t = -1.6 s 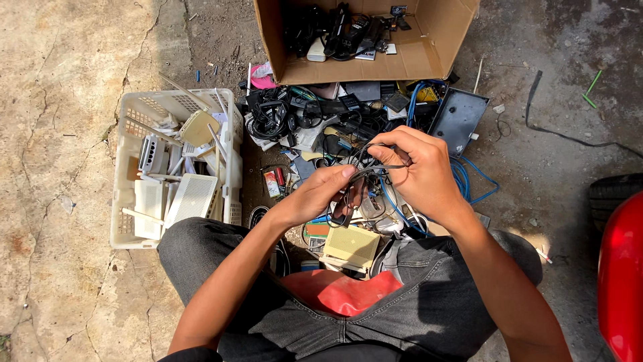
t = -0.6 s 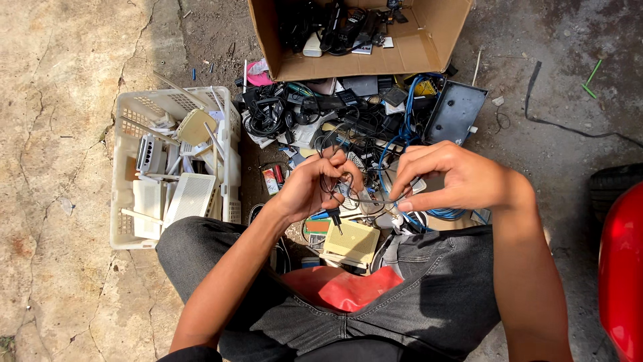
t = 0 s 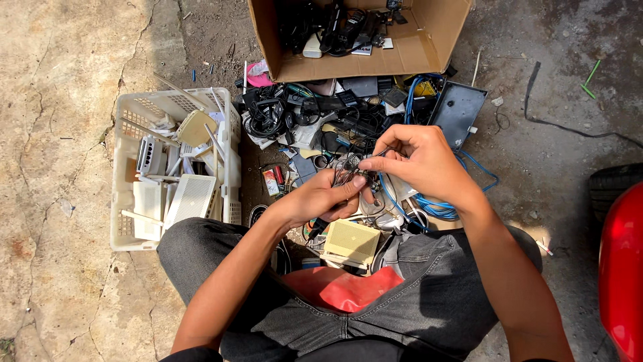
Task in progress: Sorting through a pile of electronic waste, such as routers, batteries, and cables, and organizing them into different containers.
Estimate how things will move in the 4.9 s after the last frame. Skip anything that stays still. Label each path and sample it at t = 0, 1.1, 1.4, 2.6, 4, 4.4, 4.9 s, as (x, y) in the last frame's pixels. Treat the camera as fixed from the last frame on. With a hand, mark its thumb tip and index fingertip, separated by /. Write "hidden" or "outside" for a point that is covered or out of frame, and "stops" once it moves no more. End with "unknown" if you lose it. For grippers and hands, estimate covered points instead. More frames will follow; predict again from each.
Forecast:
thin black cable: (348, 173) (330, 174) (304, 161) (321, 170) (312, 161) (303, 159) (267, 140)
left hand: (370, 169)/(347, 212) (346, 151)/(371, 170) (306, 134)/(331, 152) (342, 144)/(340, 178) (322, 132)/(327, 172) (306, 123)/(318, 161) (263, 107)/(271, 158)
right hand: (367, 164)/(376, 157) (381, 189)/(406, 185) (331, 181)/(334, 140) (343, 189)/(335, 183) (347, 164)/(341, 155) (328, 182)/(317, 167) (356, 190)/(355, 195)

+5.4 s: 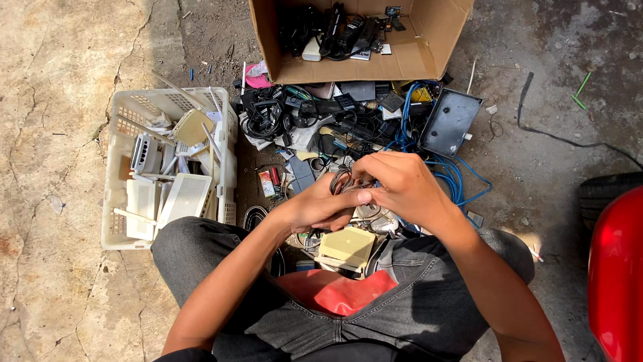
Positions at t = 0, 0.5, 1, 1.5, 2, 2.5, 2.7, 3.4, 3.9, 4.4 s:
thin black cable: (344, 185) (312, 174) (307, 158) (313, 157) (317, 168) (324, 163) (301, 154) (258, 141) (309, 164) (285, 152)
left hand: (365, 196)/(343, 213) (354, 176)/(321, 190) (320, 138)/(338, 154) (330, 129)/(338, 165) (350, 171)/(338, 195) (353, 151)/(357, 156) (312, 120)/(321, 163) (262, 105)/(271, 126) (334, 139)/(327, 167) (298, 114)/(288, 146)
right hand: (348, 191)/(360, 179) (379, 150)/(368, 142) (341, 187)/(327, 164) (383, 175)/(378, 181) (361, 159)/(358, 158) (336, 158)/(328, 168) (329, 174)/(334, 133) (332, 175)/(318, 167) (324, 172)/(324, 166) (305, 214)/(326, 124)

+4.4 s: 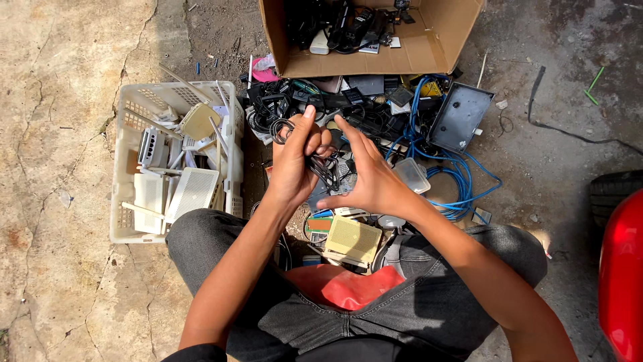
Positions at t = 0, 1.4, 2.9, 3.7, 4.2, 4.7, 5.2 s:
thin black cable: (299, 146) (336, 119) (307, 36) (302, 30) stops
left hand: (311, 108)/(300, 141) (303, 99)/(353, 99) (302, 60)/(299, 58) (311, 66)/(303, 62) (322, 109)/(311, 101) (319, 174)/(315, 170) (267, 117)/(264, 108)
right hand: (316, 210)/(338, 118) (327, 144)/(339, 104) (303, 33)/(305, 39) (314, 59)/(312, 58) (338, 130)/(333, 133) (364, 199)/(355, 201) (346, 210)/(349, 209)

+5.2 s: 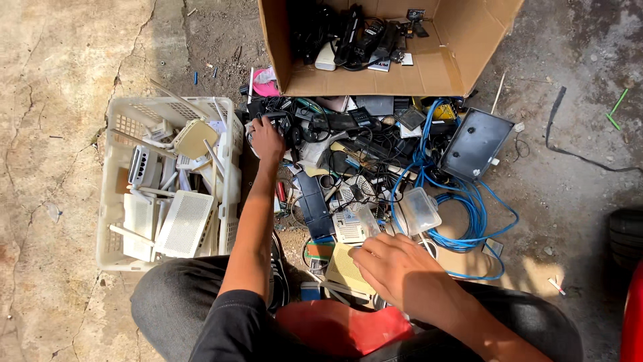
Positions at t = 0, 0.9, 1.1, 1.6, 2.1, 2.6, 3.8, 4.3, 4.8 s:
black phone battery with white label text: (271, 121) (310, 117) (357, 167) (416, 238) (401, 239) (391, 235) (405, 256) (397, 237) (402, 254)
left hand: (271, 133)/(268, 123) (298, 119)/(300, 111) (338, 167)/(342, 158) (391, 241)/(389, 223) (382, 254)/(370, 230) (360, 259)/(377, 250) (362, 281)/(383, 262) (359, 251)/(372, 237) (354, 259)/(378, 252)
right hand: (358, 266)/(361, 263) (383, 228)/(384, 221) (406, 222)/(411, 188) (425, 241)/(421, 212) (419, 243)/(420, 206) (386, 266)/(404, 191) (405, 265)/(417, 213) (401, 266)/(408, 256) (419, 255)/(411, 248)

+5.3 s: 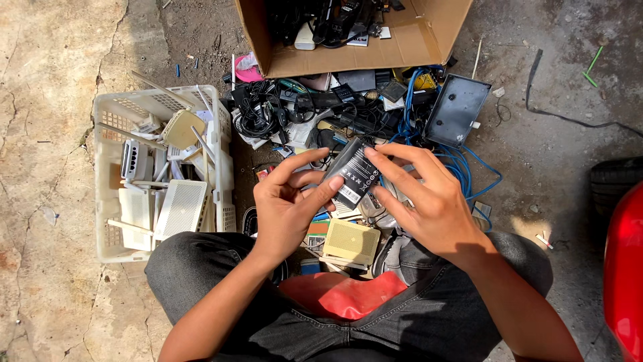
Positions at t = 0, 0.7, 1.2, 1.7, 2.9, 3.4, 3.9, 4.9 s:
black phone battery with white label text: (355, 172) (351, 167) (354, 167) (344, 137) (400, 50) outside stops
left hand: (337, 183)/(327, 155) (333, 168)/(336, 160) (344, 157)/(343, 143) (344, 128)/(339, 117) (360, 126)/(369, 128) (360, 128)/(367, 130) (343, 141)/(348, 138) (355, 101)/(346, 99)
right hand: (375, 184)/(369, 151) (371, 182)/(376, 137) (358, 176)/(354, 155) (350, 150)/(359, 122) (395, 65)/(398, 61) (389, 61)/(387, 56) (375, 108)/(367, 104) (398, 183)/(395, 181)

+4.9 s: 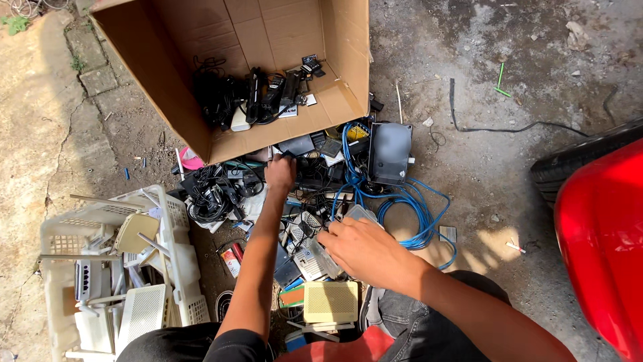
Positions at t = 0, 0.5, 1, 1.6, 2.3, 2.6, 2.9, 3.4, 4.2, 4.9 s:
flat black phone battery: (290, 163) (292, 164) (304, 154) (308, 243) (287, 251) (287, 248) (288, 254) (293, 248) (280, 247) (288, 227)
left hand: (297, 163)/(289, 163) (302, 176)/(287, 166) (310, 175)/(297, 135) (312, 267)/(305, 208) (293, 267)/(288, 222) (290, 266)/(291, 223) (285, 268)/(295, 222) (291, 247)/(299, 229) (267, 235)/(284, 226) (297, 250)/(271, 215)
right hand: (330, 249)/(329, 246) (345, 244)/(337, 234) (347, 218)/(342, 207) (325, 213)/(313, 205) (307, 216)/(299, 222) (308, 214)/(303, 223) (309, 220)/(305, 229) (307, 228)/(304, 236) (306, 222)/(289, 211) (306, 218)/(299, 194)

